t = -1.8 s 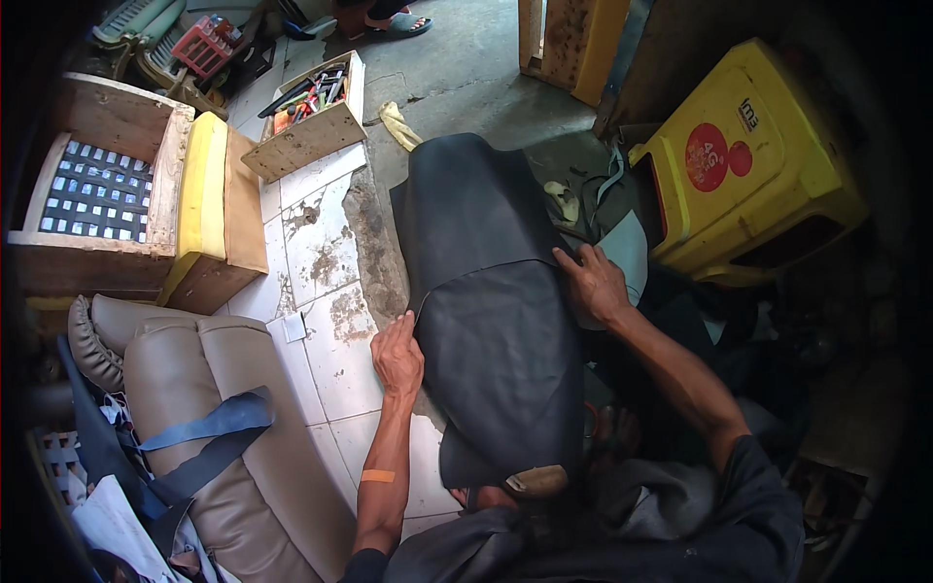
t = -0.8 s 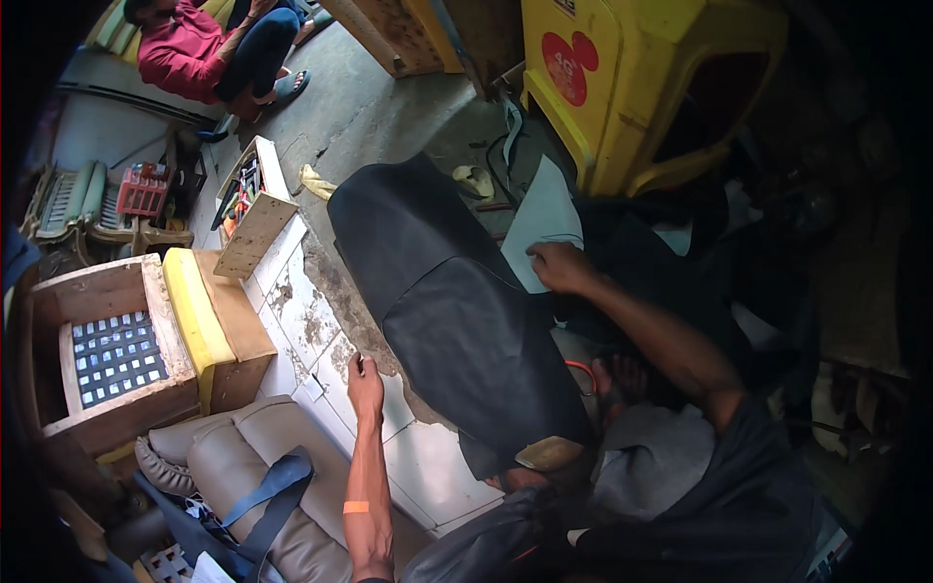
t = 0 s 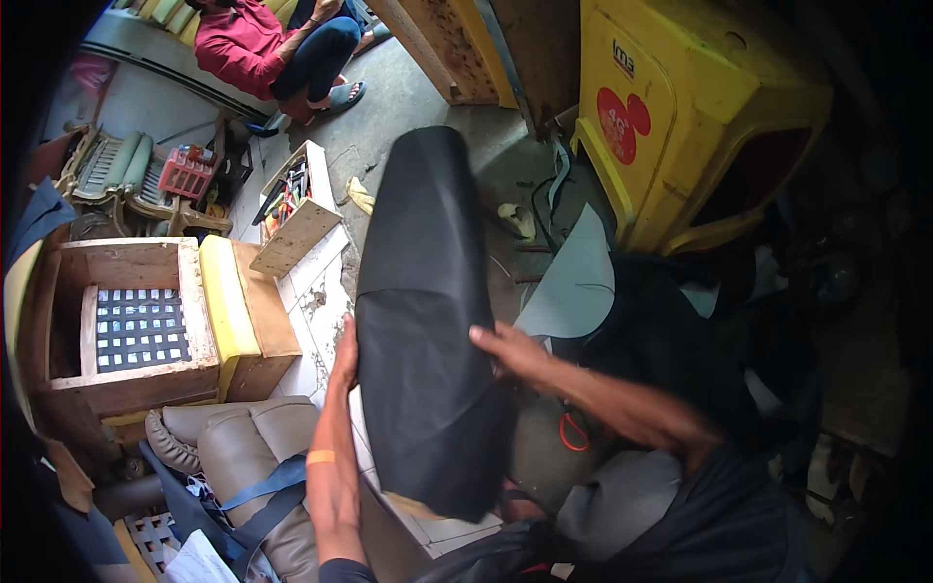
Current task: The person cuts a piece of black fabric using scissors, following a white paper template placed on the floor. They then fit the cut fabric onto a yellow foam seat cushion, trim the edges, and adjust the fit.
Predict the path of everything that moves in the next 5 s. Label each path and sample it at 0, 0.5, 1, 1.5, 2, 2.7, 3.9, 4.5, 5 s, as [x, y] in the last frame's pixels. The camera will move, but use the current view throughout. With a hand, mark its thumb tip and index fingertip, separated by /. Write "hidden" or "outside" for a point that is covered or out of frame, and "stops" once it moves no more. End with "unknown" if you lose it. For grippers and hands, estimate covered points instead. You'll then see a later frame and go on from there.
yellow foam seat cushion with partial black cover: [423, 335] [467, 364] [453, 355] [445, 361] stops
black fabric piece with white backing: [426, 216] [518, 302] [521, 290] [524, 289] [540, 315] [534, 314] [521, 317] [530, 314] [516, 299]
left hand: [346, 314]/[372, 321] [401, 322]/[405, 339] [507, 336]/[495, 303] [512, 335]/[496, 301] [519, 338]/[489, 289] unknown
right hand: [471, 332]/[474, 342] [484, 432]/[494, 437] [561, 256]/[575, 237] [554, 264]/[567, 250] [589, 311]/[592, 280] [525, 393]/[522, 386] [494, 430]/[502, 452] [488, 432]/[491, 445] [582, 419]/[586, 411]

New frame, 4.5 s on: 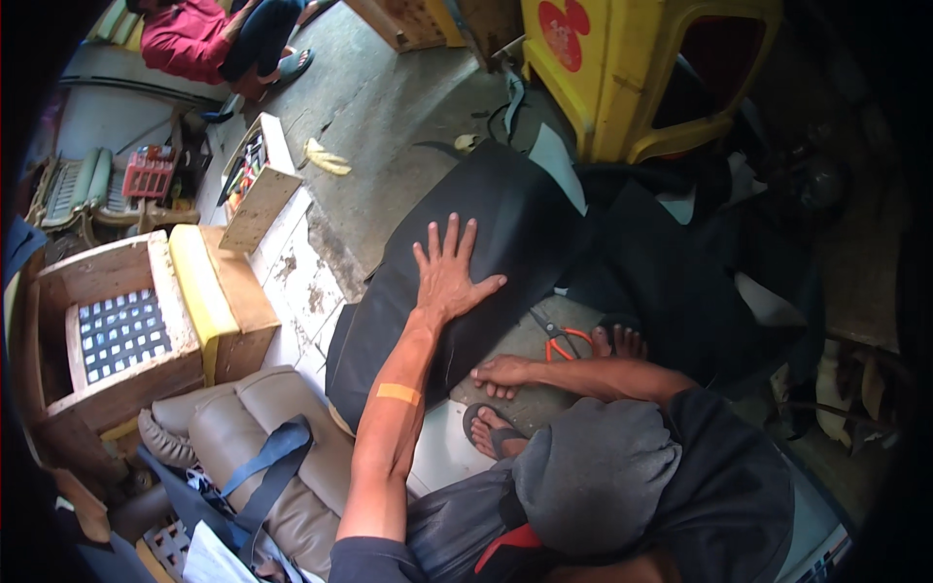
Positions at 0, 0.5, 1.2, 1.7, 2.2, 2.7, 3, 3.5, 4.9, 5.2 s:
yellow foam seat cushion with partial black cover: [415, 299] [417, 300] [398, 287] [410, 281] stops
black fabric piece with white backing: [496, 240] [477, 227] [446, 201] [461, 206] [450, 209] [456, 210] [470, 210] [472, 213] [460, 217] [458, 216]
orange-handled scissors: [554, 332] [547, 339] [553, 343] [546, 327] [504, 332] [521, 322] [553, 307] [536, 340] [490, 343] [486, 337]
left hand: [500, 282]/[471, 222] [501, 276]/[502, 236] [471, 231]/[465, 194] [467, 322]/[475, 287] [472, 336]/[466, 289] [429, 285]/[428, 272] [467, 306]/[465, 290] [473, 339]/[483, 303] [449, 343]/[466, 312] [450, 344]/[465, 314]
right hand: [472, 372]/[477, 387] [566, 347]/[569, 339] [567, 356]/[579, 337] [543, 334]/[559, 342] [508, 339]/[499, 348] [511, 338]/[511, 336] [541, 315]/[540, 322] [530, 349]/[527, 357] [484, 353]/[487, 362] [481, 346]/[486, 357]

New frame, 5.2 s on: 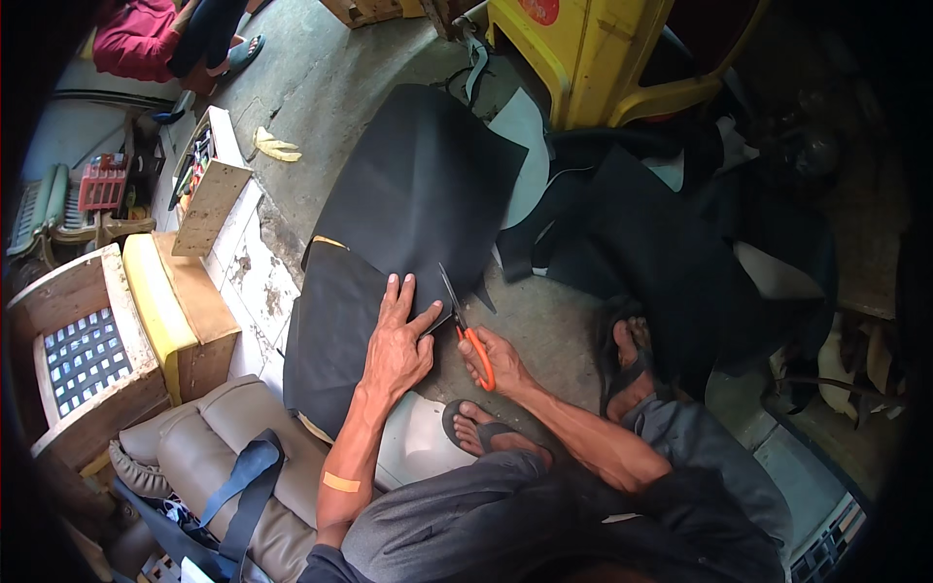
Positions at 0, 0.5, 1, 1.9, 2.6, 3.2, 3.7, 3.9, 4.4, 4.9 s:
black fabric piece with white backing: [423, 192] [422, 190] [419, 190] [421, 190] [414, 199] [421, 193] [413, 198] [421, 190] [402, 191] [404, 188]
orange-handled scissors: [464, 329] [454, 305] [451, 299] [462, 293] [469, 289] [474, 289] [463, 290] [472, 286] [456, 290] [446, 280]
left hand: [423, 338]/[437, 304] [425, 338]/[438, 306] [423, 337]/[440, 308] [308, 229]/[310, 254] [288, 230]/[292, 241] [316, 222]/[312, 233] [314, 215]/[318, 222] [325, 209]/[328, 218] [419, 176]/[415, 141] [432, 191]/[423, 144]
right hand: [458, 338]/[464, 350] [446, 317]/[447, 328] [440, 303]/[442, 313] [445, 297]/[454, 311] [456, 293]/[459, 310] [460, 293]/[463, 310] [452, 294]/[457, 308] [460, 289]/[465, 303] [440, 294]/[450, 310] [429, 285]/[439, 297]

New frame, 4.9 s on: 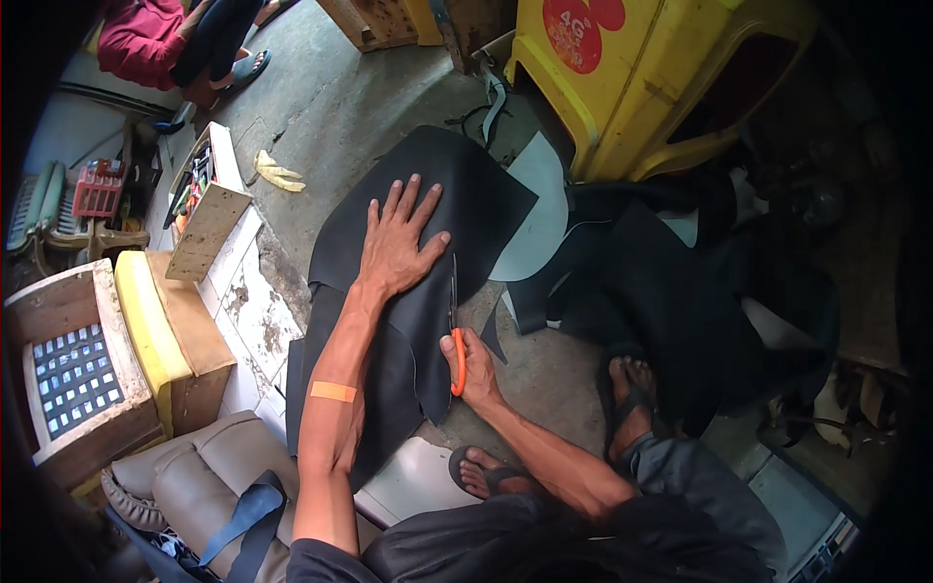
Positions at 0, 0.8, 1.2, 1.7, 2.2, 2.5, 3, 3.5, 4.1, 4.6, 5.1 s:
orange-handled scissors: [456, 331] [454, 305] [453, 305] [459, 293] [463, 278] [466, 266] [470, 247] [477, 224] [490, 197] [493, 182] [487, 167]
left hand: [444, 238]/[436, 187] [445, 231]/[438, 185] [450, 204]/[452, 159] [457, 197]/[456, 155] unknown
right hand: [440, 337]/[449, 347] [439, 309]/[444, 329] [435, 311]/[444, 332] [442, 299]/[447, 320] [448, 279]/[454, 309] [454, 268]/[455, 298] [462, 248]/[458, 278] [469, 223]/[466, 253] [484, 197]/[484, 232] [490, 182]/[499, 218] [482, 169]/[498, 203]

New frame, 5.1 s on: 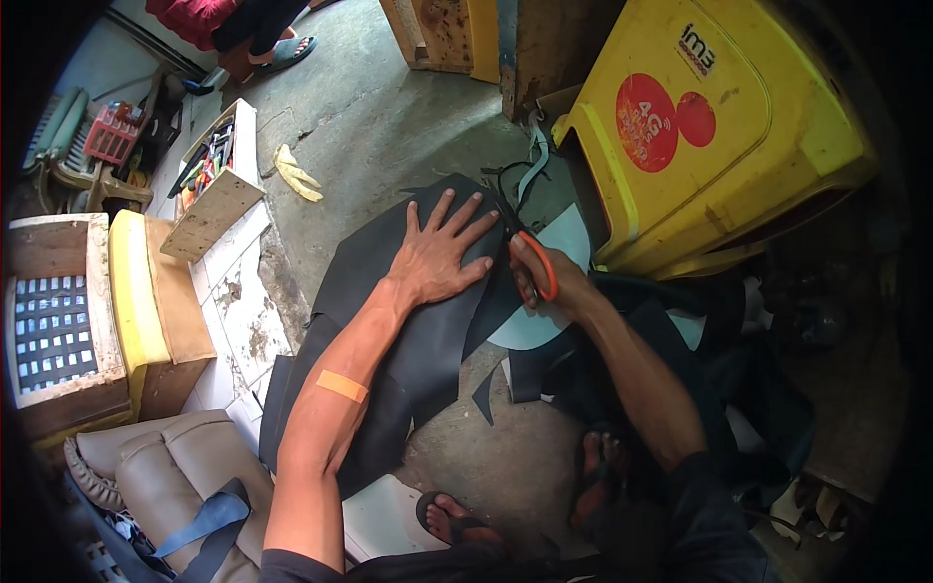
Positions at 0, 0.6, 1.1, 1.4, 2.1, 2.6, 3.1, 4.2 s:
black fabric piece with white backing: [420, 274] [421, 277] [417, 285] [426, 280] [419, 294] [428, 283] [423, 274] [358, 270]
orange-handled scissors: [522, 238] [559, 273] [591, 337] stops
left hand: [486, 264]/[491, 214] [486, 259]/[490, 210] [394, 497]/[406, 485] [362, 461]/[396, 440] [403, 457]/[437, 424] [427, 436]/[436, 431] [424, 432]/[433, 434] [267, 393]/[271, 395]
right hand: [515, 237]/[521, 272] [549, 283]/[575, 285] [503, 343]/[521, 310] [445, 365]/[475, 337] [431, 377]/[445, 363] [443, 385]/[471, 373] [388, 318]/[379, 283] [483, 237]/[465, 222]

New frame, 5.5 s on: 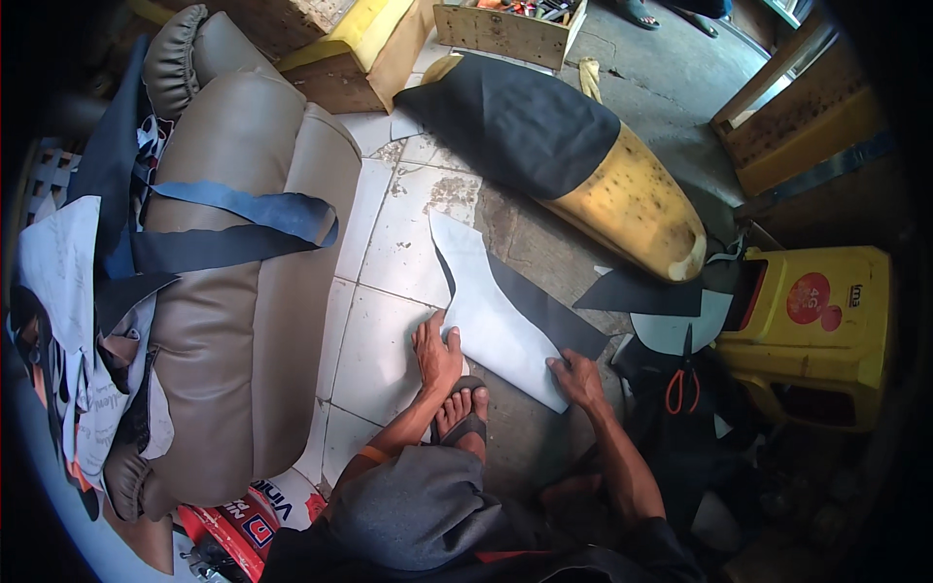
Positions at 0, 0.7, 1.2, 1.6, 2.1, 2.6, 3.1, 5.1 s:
black fabric piece with white backing: [503, 321] [503, 322] [511, 303] [511, 302] [507, 300] [509, 301] [511, 298] [504, 304]
left hand: [461, 332]/[449, 312] [443, 350]/[437, 339] [444, 312]/[443, 303] [440, 318]/[439, 307] [507, 348]/[502, 314] [512, 347]/[507, 314] [515, 350]/[509, 314] [514, 392]/[513, 385]
right hand: [555, 361]/[563, 363] [543, 375]/[554, 374] [544, 354]/[552, 354] [539, 360]/[546, 358] [538, 362]/[544, 360] [540, 361]/[548, 360] [539, 361]/[547, 359] [514, 434]/[526, 400]

